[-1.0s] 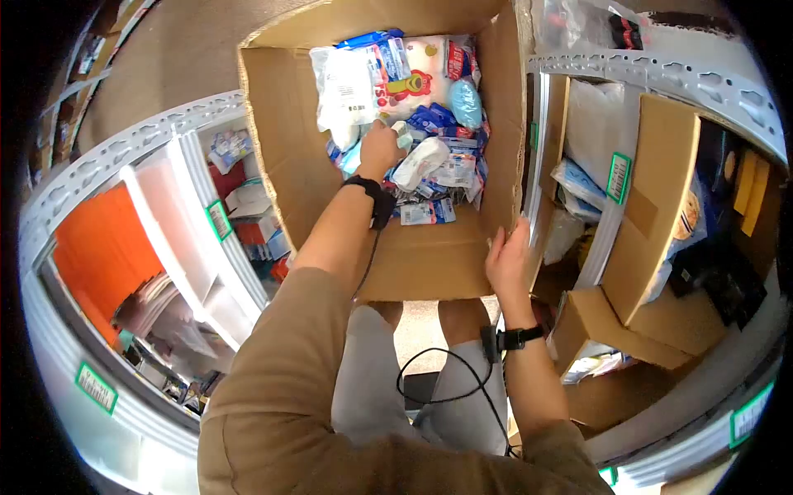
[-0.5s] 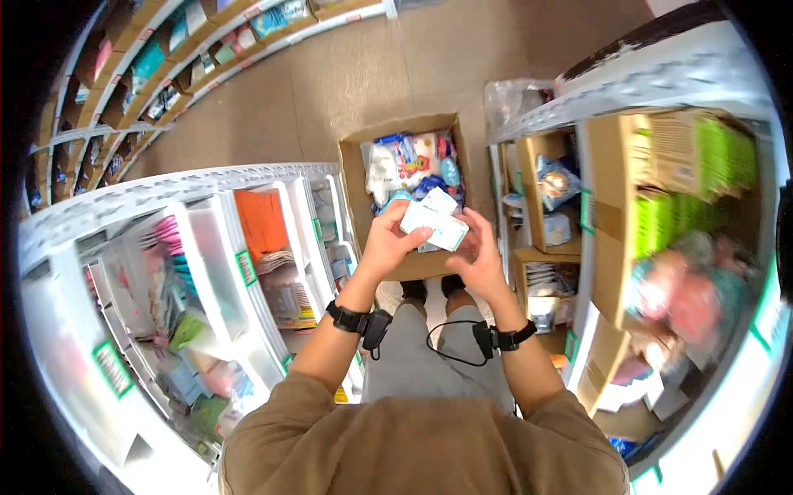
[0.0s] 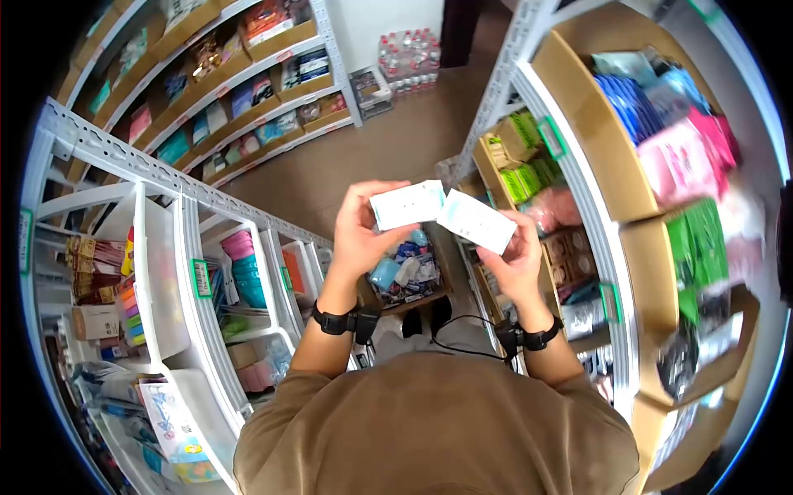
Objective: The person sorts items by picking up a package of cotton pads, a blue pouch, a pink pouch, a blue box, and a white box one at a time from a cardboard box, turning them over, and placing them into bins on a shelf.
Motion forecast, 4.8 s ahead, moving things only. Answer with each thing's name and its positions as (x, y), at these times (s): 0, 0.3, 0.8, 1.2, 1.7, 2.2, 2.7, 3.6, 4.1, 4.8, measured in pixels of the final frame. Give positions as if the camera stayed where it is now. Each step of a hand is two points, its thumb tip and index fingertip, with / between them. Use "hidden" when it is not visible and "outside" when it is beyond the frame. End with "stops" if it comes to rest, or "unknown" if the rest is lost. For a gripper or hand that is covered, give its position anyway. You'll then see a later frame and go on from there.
white and teal tissue pack: (406, 204) (418, 231) (525, 299) (585, 305) (607, 345) (623, 425) outside outside outside outside
white and teal tissue pack: (476, 222) (523, 269) (570, 303) (594, 319) (606, 357) (615, 437) outside outside outside outside
left hand: (418, 228)/(394, 190) (427, 253)/(399, 209) (536, 317)/(511, 294) (557, 336)/(574, 303) (569, 371)/(614, 347) (597, 435)/(631, 418) outside outside outside outside
right hand: (477, 248)/(498, 210) (518, 298)/(555, 260) (559, 344)/(585, 318) (581, 339)/(603, 304) (620, 366)/(617, 317) (634, 440)/(633, 416) outside/(638, 491) outside outside outside

